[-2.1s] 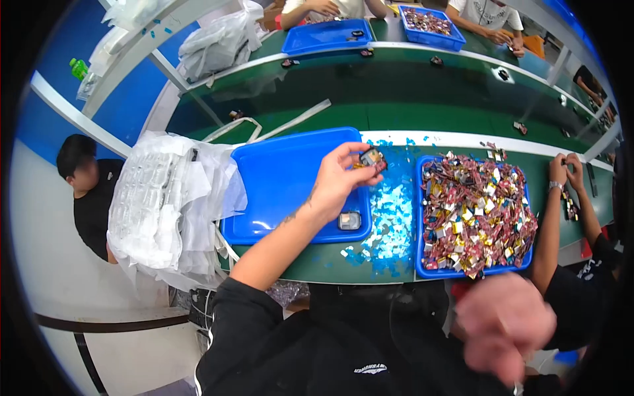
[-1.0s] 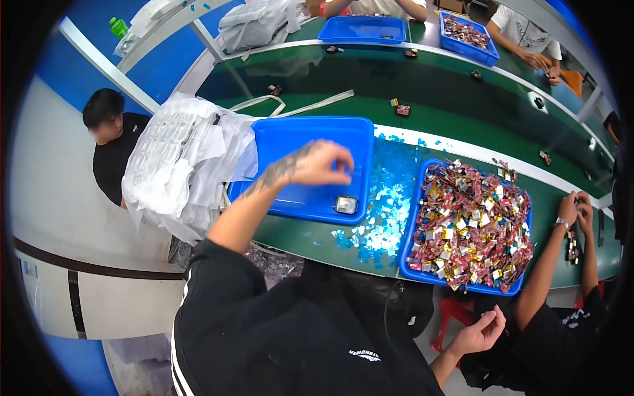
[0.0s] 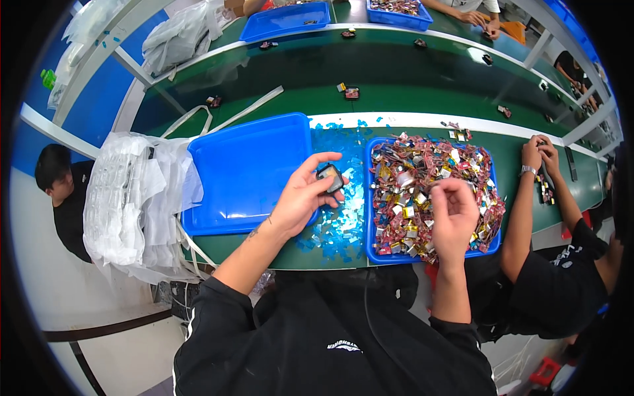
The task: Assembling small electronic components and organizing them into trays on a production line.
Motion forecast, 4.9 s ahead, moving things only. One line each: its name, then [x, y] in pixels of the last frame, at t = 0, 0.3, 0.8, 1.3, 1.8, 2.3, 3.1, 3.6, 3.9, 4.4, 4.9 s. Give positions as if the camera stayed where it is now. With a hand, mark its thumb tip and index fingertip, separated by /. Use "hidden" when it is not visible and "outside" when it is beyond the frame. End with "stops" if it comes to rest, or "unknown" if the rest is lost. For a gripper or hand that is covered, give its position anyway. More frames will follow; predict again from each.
black square watch case: [330, 178] [354, 170] [399, 174] [416, 175] [415, 175] [400, 175] [342, 179] [330, 195] [309, 191] [319, 186] [337, 190]
small red circuit board with battery: [428, 190] [461, 177] [454, 181] [447, 186] [435, 195] [415, 193] [364, 188] [357, 214] [342, 200] [347, 194] [336, 202]
left hand: [336, 176]/[343, 166] [368, 202]/[372, 190] [416, 206]/[419, 184] [430, 205]/[426, 195] [429, 200]/[427, 194] [403, 200]/[403, 197] [364, 200]/[364, 198] [351, 218]/[346, 209] [340, 210]/[334, 204] [325, 198]/[322, 167] [333, 206]/[335, 177]
right hand: [432, 190]/[432, 188] [470, 175]/[472, 172] [463, 177]/[465, 163] [457, 186]/[460, 169] [441, 197]/[450, 172] [423, 199]/[426, 179] [374, 204]/[379, 184] [360, 205]/[362, 209] [358, 194]/[358, 187] [360, 193]/[359, 186] [341, 200]/[344, 195]

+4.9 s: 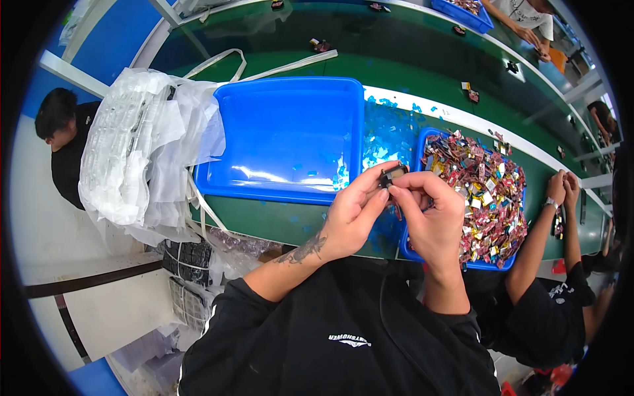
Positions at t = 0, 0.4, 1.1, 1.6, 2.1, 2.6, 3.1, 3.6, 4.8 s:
black square watch case: [392, 176] [393, 180] [384, 166] [382, 175] [380, 188] [385, 192] [384, 190] [385, 184] [431, 81]
small red circuit board with battery: [390, 189] [388, 192] [393, 192] [400, 205] [397, 214] [388, 206] [381, 202] [381, 195] [431, 76]
left hand: [386, 193]/[392, 161] [384, 198]/[393, 167] [378, 181]/[381, 146] [382, 204]/[394, 189] [382, 213]/[387, 201] [385, 216]/[389, 202] [382, 210]/[388, 173] [385, 195]/[388, 165] [429, 77]/[424, 60]
right hand: [397, 189]/[401, 184] [394, 191]/[400, 188] [404, 207]/[413, 185] [415, 209]/[416, 200] [407, 212]/[409, 205] [396, 210]/[410, 188] [393, 202]/[411, 179] [392, 200]/[408, 173] [469, 258]/[487, 247]

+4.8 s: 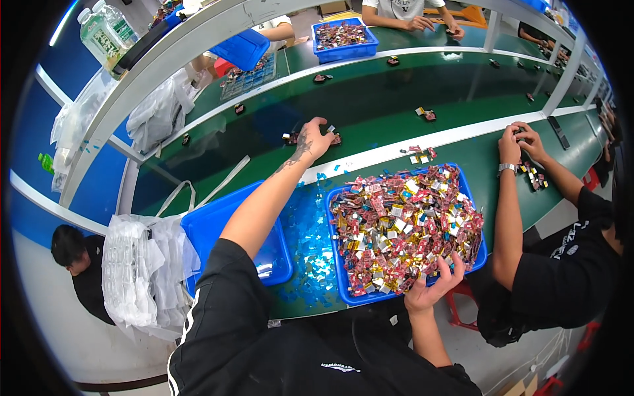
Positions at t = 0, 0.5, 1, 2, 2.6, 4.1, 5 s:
white foam cover sheet: [134, 269] [134, 269] [134, 269] [119, 282] [126, 296] outside outside
clear plastic blister tray: hidden hidden hidden hidden [120, 270] [94, 315] [253, 353]
left hand: [332, 136]/[323, 122] [276, 361]/[287, 368] outside [135, 297]/[135, 298] [95, 293]/[98, 289] outside [346, 392]/[348, 394]
right hand: [419, 280]/[442, 259] [427, 271]/[452, 250] [419, 151]/[422, 132] [457, 147]/[463, 146] [433, 216]/[439, 205] [102, 297]/[99, 297] [276, 332]/[273, 332]

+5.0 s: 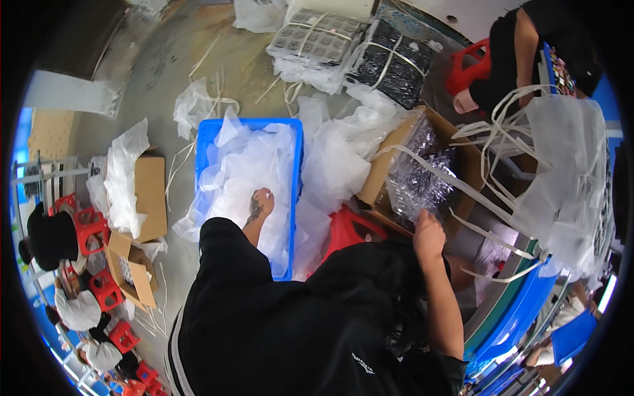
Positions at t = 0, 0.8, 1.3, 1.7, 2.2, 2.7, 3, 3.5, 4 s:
white foam cover sheet: [248, 193] [268, 182] hidden hidden hidden hidden hidden hidden hidden
clear plastic blister tray: [418, 178] [455, 187] [439, 189] [439, 189] [439, 189] [439, 189] [439, 189] hidden hidden
white foam liner sheet: [590, 188] [590, 188] [590, 188] [584, 181] [587, 177] [591, 180] [595, 184] [566, 278] [510, 314]
clear plastic blister tray: hidden hidden [614, 219] [597, 201] [600, 201] [605, 207] [609, 215] [580, 316] [522, 342]
batch of black watch cases: [612, 226] [612, 226] [612, 226] [597, 195] [599, 190] [601, 190] [604, 194] [572, 280] [507, 318]
left hand: [271, 196]/[266, 194] [288, 200]/[275, 192] [540, 143]/[527, 143] [588, 146]/[572, 139] [601, 148]/[594, 148] [606, 147]/[602, 143] [612, 152]/[610, 139] [593, 292]/[610, 257] [531, 363]/[557, 330]
right hand: [420, 223]/[423, 218] [446, 233]/[457, 219] [536, 279]/[535, 266] [592, 248]/[588, 249] [596, 234]/[590, 239] [599, 237]/[598, 241] [603, 241]/[602, 247] [559, 319]/[557, 322] [502, 326]/[498, 323]

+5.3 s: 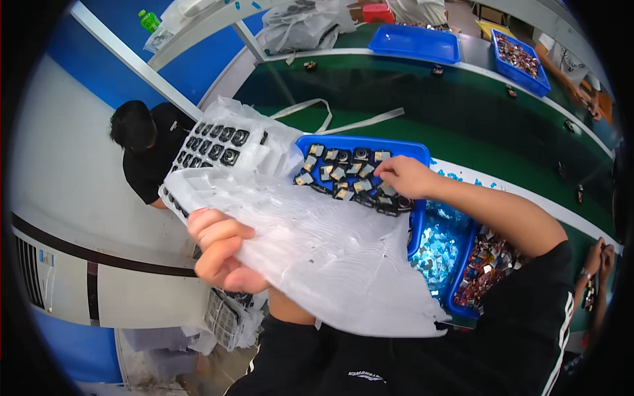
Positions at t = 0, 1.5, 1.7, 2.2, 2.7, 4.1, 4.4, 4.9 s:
white foam liner sheet: [312, 252] [252, 365] [260, 370] [319, 384] [300, 373] hidden hidden hidden
clear plastic blister tray: [312, 255] [279, 325] [275, 302] [290, 281] [297, 270] stops
white foam liner sheet: [213, 150] [213, 150] [213, 150] [213, 150] [213, 150] [213, 168] [213, 165] [216, 160]
clear plastic blister tray: [213, 152] [213, 152] [213, 152] [213, 152] [213, 152] [214, 170] [213, 167] [216, 162]
batch of black watch cases: [210, 148] [210, 148] [210, 148] [210, 148] [210, 148] [214, 163] [213, 158] [217, 152]
left hand: [232, 297]/[232, 238] [241, 386]/[253, 388] [268, 385]/[272, 391] outside [294, 338]/[295, 345] [187, 200]/[186, 211] [179, 189]/[180, 196] [178, 184]/[183, 175]
right hand: [382, 176]/[379, 175] [269, 287]/[285, 299] [279, 273]/[295, 281] [325, 265]/[323, 262] [292, 325]/[297, 318] [255, 114]/[261, 112] [256, 114]/[262, 114] [253, 109]/[259, 108]

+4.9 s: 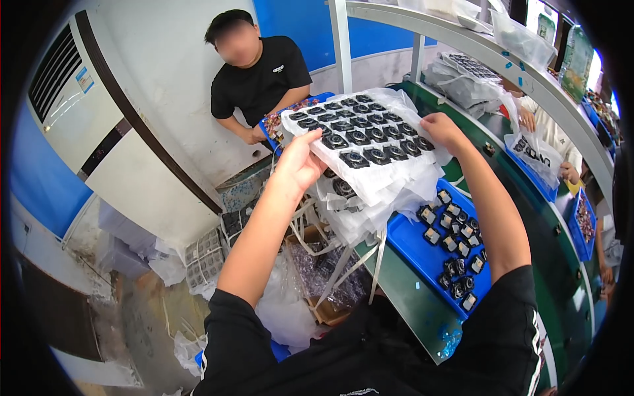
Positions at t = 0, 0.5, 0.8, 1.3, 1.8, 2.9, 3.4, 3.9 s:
white foam liner sheet: [365, 139] [358, 135] [360, 139] [370, 138] [380, 139] [441, 292] [478, 289] [488, 244]
clear plastic blister tray: [365, 141] [359, 137] [361, 141] [370, 140] [381, 142] [435, 295] [473, 291] [483, 246]
batch of black watch cases: [365, 132] [365, 129] [365, 134] [368, 133] [379, 133] [429, 293] [442, 258] [440, 280]
left hand: [318, 129]/[325, 125] [331, 132]/[323, 123] [333, 143]/[321, 124] [336, 154]/[318, 117] [350, 162]/[327, 117] [443, 327]/[418, 248] [464, 261]/[456, 247] [505, 148]/[481, 178]
right hand: [419, 124]/[419, 127] [443, 152]/[433, 175] [436, 137]/[423, 147] [429, 142]/[433, 128] [447, 148]/[457, 126] [472, 304]/[462, 299] [478, 295]/[462, 306] [484, 276]/[482, 268]

